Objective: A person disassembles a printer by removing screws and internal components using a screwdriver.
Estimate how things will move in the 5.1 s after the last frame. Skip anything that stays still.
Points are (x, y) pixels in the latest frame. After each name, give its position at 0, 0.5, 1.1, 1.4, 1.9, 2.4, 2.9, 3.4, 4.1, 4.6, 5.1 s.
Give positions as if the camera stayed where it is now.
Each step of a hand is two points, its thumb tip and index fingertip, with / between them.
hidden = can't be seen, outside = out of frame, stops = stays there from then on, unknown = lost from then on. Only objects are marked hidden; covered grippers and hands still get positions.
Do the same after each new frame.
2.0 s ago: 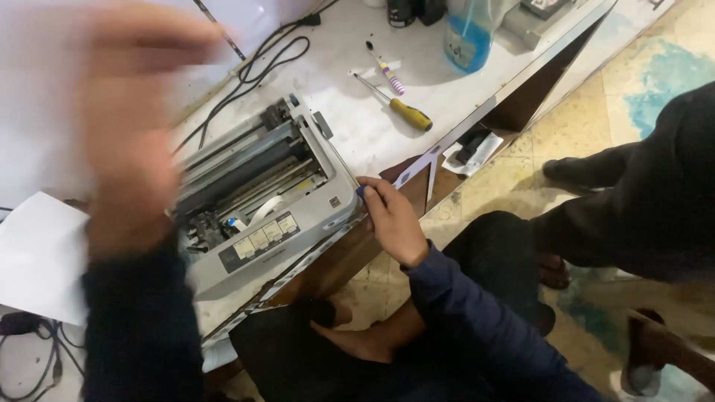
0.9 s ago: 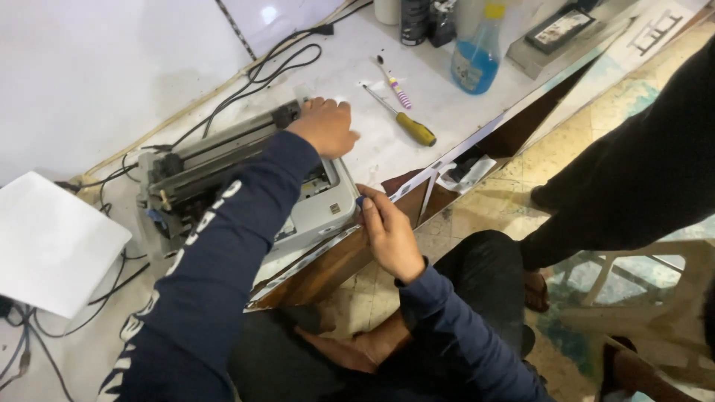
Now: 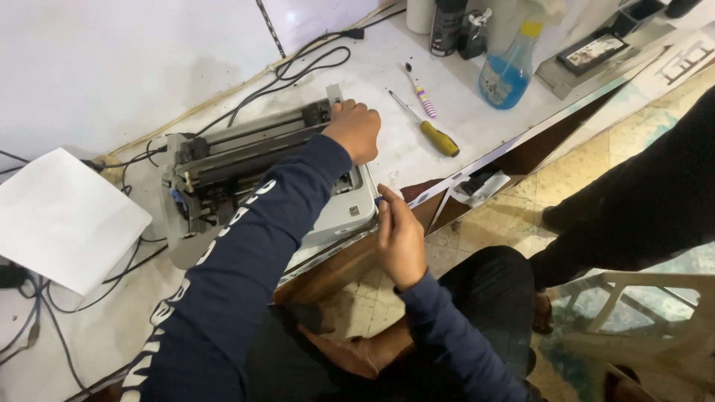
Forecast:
blue-handled screwdriver: (379, 202) (381, 200) (382, 193) (384, 197) (414, 199) (375, 203) (373, 192) stops
left hand: (366, 139)/(365, 138) (374, 142)/(355, 120) (368, 147)/(356, 136) (362, 141)/(358, 137) (365, 142)/(361, 138) (393, 113)/(372, 111) (371, 141)/(368, 129) (366, 141)/(368, 130) stops
right hand: (386, 204)/(382, 186) (382, 203)/(375, 187) (380, 197)/(376, 185) (385, 201)/(378, 186) (414, 209)/(412, 190) (385, 208)/(378, 189) (384, 194)/(374, 186) (379, 188)/(375, 177) (380, 191)/(375, 176) (379, 190)/(373, 173) (379, 187)/(373, 170)

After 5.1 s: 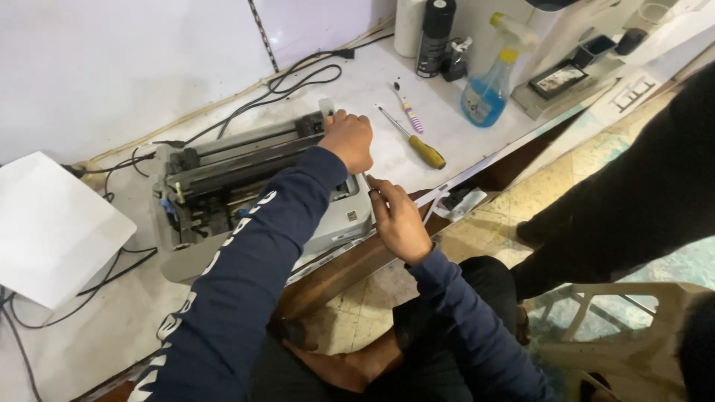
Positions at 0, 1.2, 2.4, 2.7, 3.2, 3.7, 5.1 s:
blue-handled screwdriver: (372, 191) (369, 150) stops
left hand: (358, 148)/(359, 140) (184, 228)/(137, 213) (187, 218)/(148, 206) (184, 219)/(149, 205) (187, 220)/(148, 207) (185, 222)/(151, 208) (184, 225)/(147, 209)
right hand: (372, 194)/(366, 178) (344, 114)/(349, 125) (346, 120)/(351, 131) (349, 126)/(353, 147) (343, 122)/(347, 137) (341, 120)/(350, 134) (333, 116)/(345, 142)

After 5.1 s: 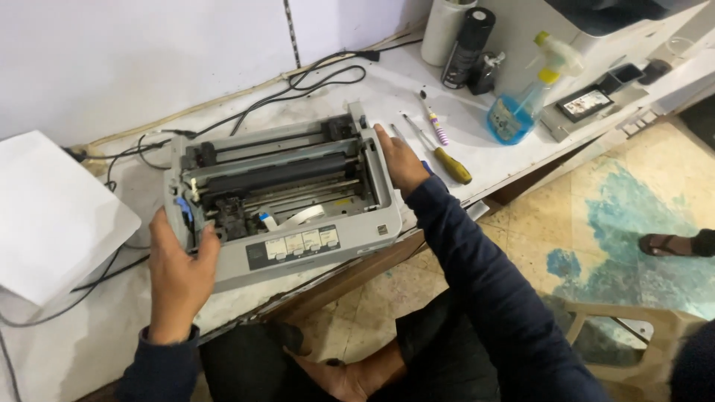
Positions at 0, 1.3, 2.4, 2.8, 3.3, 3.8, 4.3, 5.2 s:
grey dot-matrix printer: (281, 195) (283, 195) (283, 196) (284, 194) (285, 195) (282, 213) (280, 220) (272, 240)
left hand: (208, 227)/(167, 206) (207, 227)/(169, 207) (212, 226)/(171, 205) (214, 220)/(171, 199) (210, 221)/(168, 201) (203, 216)/(166, 186) (190, 307)/(168, 278) (98, 283)/(160, 253)
right hand: (370, 121)/(374, 148) (380, 134)/(386, 144) (449, 124)/(468, 116) (454, 149)/(462, 141) (412, 184)/(405, 173) (363, 271)/(373, 232) (417, 210)/(412, 185) outside/(312, 345)

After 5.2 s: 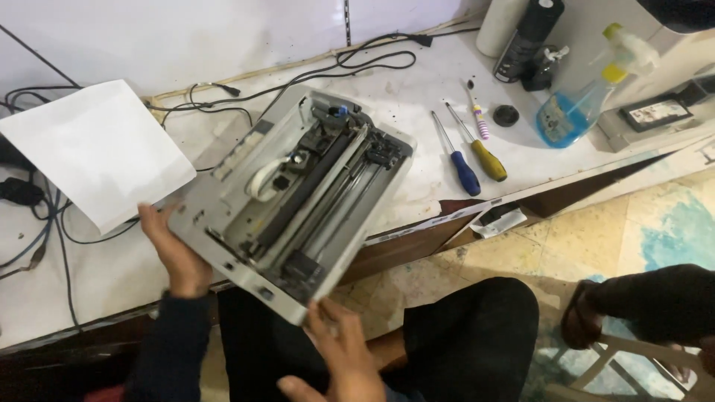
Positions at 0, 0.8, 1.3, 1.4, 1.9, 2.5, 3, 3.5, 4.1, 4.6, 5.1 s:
grey dot-matrix printer: (293, 199) (276, 172) (276, 172) (276, 172) (273, 170) (273, 167) (272, 168) (276, 164) (288, 168) stops
blue-handled screwdriver: (457, 159) (453, 159) (478, 178) (433, 225) (287, 313) (287, 309) (283, 304) (413, 234) (425, 221) stops
black tractor feed assembly with rods: (341, 210) (341, 210) (341, 210) (341, 210) (341, 210) (341, 210) (341, 210) (341, 210) (341, 210) (341, 210) (314, 197)
left hand: (140, 210)/(195, 197) (189, 267)/(165, 232) (242, 275)/(224, 240) (240, 272)/(227, 242) (240, 274)/(226, 260) (240, 270)/(223, 257) (239, 274)/(226, 252) (269, 242)/(251, 229) (370, 211)/(364, 189) (360, 207)/(365, 190) (371, 184)/(357, 175)
right hand: (286, 378)/(314, 302) (447, 172)/(464, 155) (471, 195)/(476, 172) (436, 235)/(433, 220) (295, 323)/(294, 305) (292, 320)/(290, 303) (289, 316)/(286, 298) (419, 249)/(415, 236) (428, 224)/(425, 214) (426, 222)/(423, 209) (427, 220)/(424, 207)

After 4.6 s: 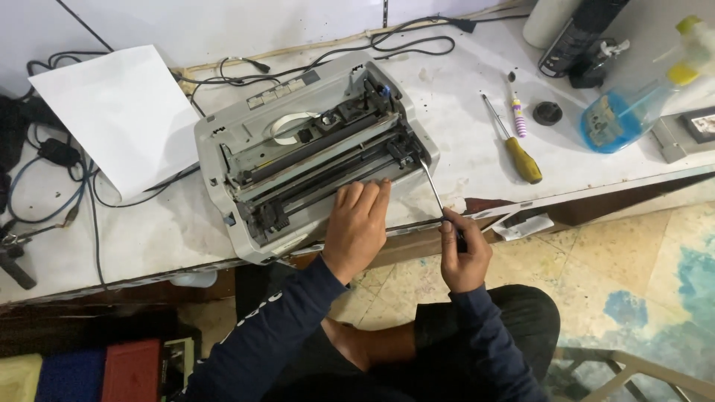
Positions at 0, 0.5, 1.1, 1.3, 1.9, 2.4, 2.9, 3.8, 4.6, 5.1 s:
blue-handled screwdriver: (447, 219) (447, 217) (450, 218) (444, 215) (459, 225) (491, 194) (482, 148) (473, 151) stops
left hand: (382, 200)/(388, 183) (396, 177)/(381, 167) (380, 169)/(377, 174) (381, 170)/(378, 173) (381, 170)/(378, 170) (376, 176)/(380, 167) (313, 281)/(319, 270) (374, 355)/(373, 345) stops
right hand: (449, 222)/(447, 208) (450, 220)/(448, 207) (448, 224)/(447, 208) (445, 220)/(443, 205) (465, 232)/(461, 216) (486, 201)/(497, 181) (480, 153)/(491, 140) (340, 184)/(327, 184) stops

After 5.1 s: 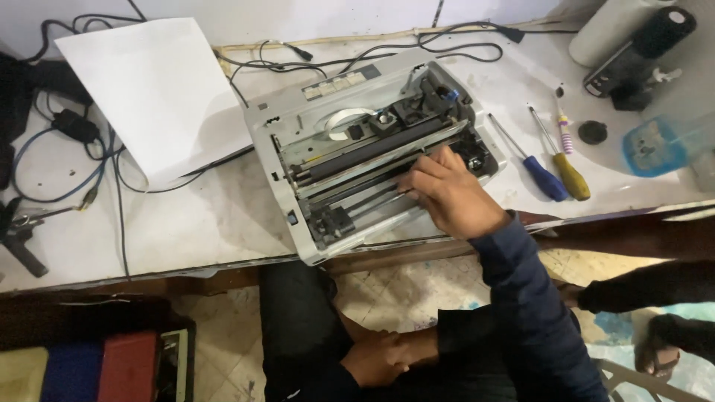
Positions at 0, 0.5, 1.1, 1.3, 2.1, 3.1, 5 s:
left hand: (406, 365)/(406, 353) (406, 366)/(413, 349) (408, 366)/(417, 353) (408, 365)/(410, 355) (406, 371)/(400, 354) (406, 370)/(400, 353) (404, 372)/(392, 358)
right hand: (410, 190)/(402, 190) (423, 184)/(400, 190) (429, 185)/(408, 191) (422, 194)/(407, 196) (372, 226)/(363, 195) (365, 212)/(340, 203) unknown

